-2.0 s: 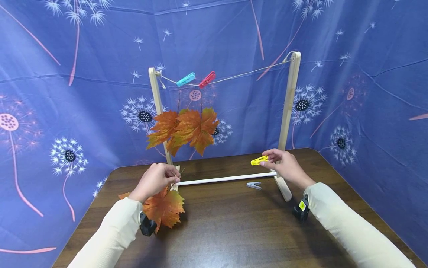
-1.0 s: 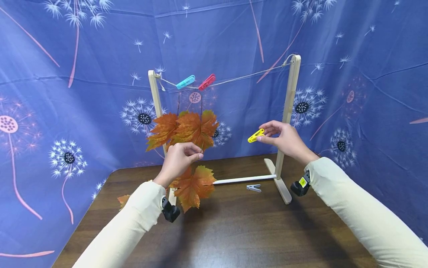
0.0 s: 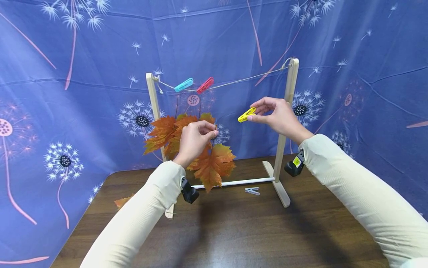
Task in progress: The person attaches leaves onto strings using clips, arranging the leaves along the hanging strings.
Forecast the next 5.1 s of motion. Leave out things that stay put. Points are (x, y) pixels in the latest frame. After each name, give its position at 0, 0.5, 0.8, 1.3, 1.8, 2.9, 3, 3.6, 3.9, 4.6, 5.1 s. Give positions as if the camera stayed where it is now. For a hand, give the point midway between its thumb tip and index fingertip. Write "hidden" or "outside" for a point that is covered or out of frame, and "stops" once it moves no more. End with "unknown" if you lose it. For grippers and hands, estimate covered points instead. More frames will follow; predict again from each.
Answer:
yellow clothespin: (247, 115) (246, 100) (244, 91) (240, 76) (237, 80) stops
orange maple leaf: (213, 165) (222, 152) (225, 143) (229, 132) (230, 129) (229, 128) (228, 128) (226, 131) stops
left hand: (221, 131) (229, 116) (231, 107) (233, 94) (234, 92) (233, 94) (234, 94) (230, 101) (227, 109) (213, 129) (198, 146)
right hand: (255, 112) (254, 97) (253, 87) (249, 71) (245, 74) (243, 74) (243, 73) (248, 81) (250, 93) (255, 121) (253, 141)

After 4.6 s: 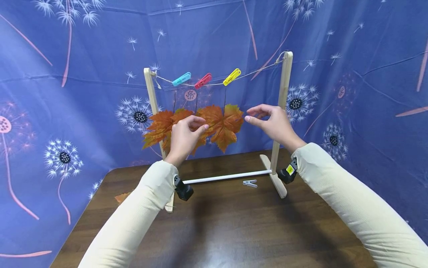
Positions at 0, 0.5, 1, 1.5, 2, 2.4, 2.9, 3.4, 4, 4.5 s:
orange maple leaf: (122, 198) (122, 198) (122, 198) (122, 198) (122, 198) (122, 198) (122, 198) (137, 194) stops
left hand: (210, 123) (196, 140) (180, 157) (170, 171) (165, 184) (165, 195) (166, 204) (166, 208) stops
right hand: (251, 115) (250, 135) (251, 148) (255, 159) (257, 167) (257, 174) (257, 180) (256, 181) (255, 183) (257, 185)

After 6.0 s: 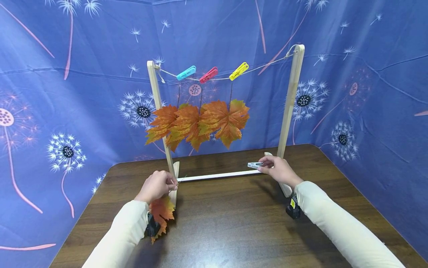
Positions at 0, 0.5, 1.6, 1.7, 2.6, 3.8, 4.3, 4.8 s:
pale grey clothespin: (255, 165) (257, 156) (265, 128) (266, 125) (276, 95) (278, 59) (274, 62) (271, 66)
orange maple leaf: (158, 213) (172, 211) (210, 185) (214, 181) (242, 149) (263, 120) stops
left hand: (179, 189) (190, 182) (225, 155) (228, 151) (255, 117) (270, 83) stops
right hand: (263, 167) (264, 156) (273, 127) (275, 123) (287, 91) (290, 52) (285, 54) (282, 58)

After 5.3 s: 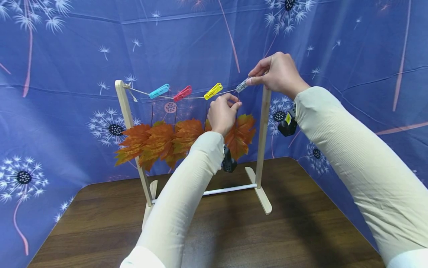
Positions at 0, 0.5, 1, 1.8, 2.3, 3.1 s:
left hand: (245, 100) (245, 100) (245, 101) (246, 100) (245, 100) (226, 112)

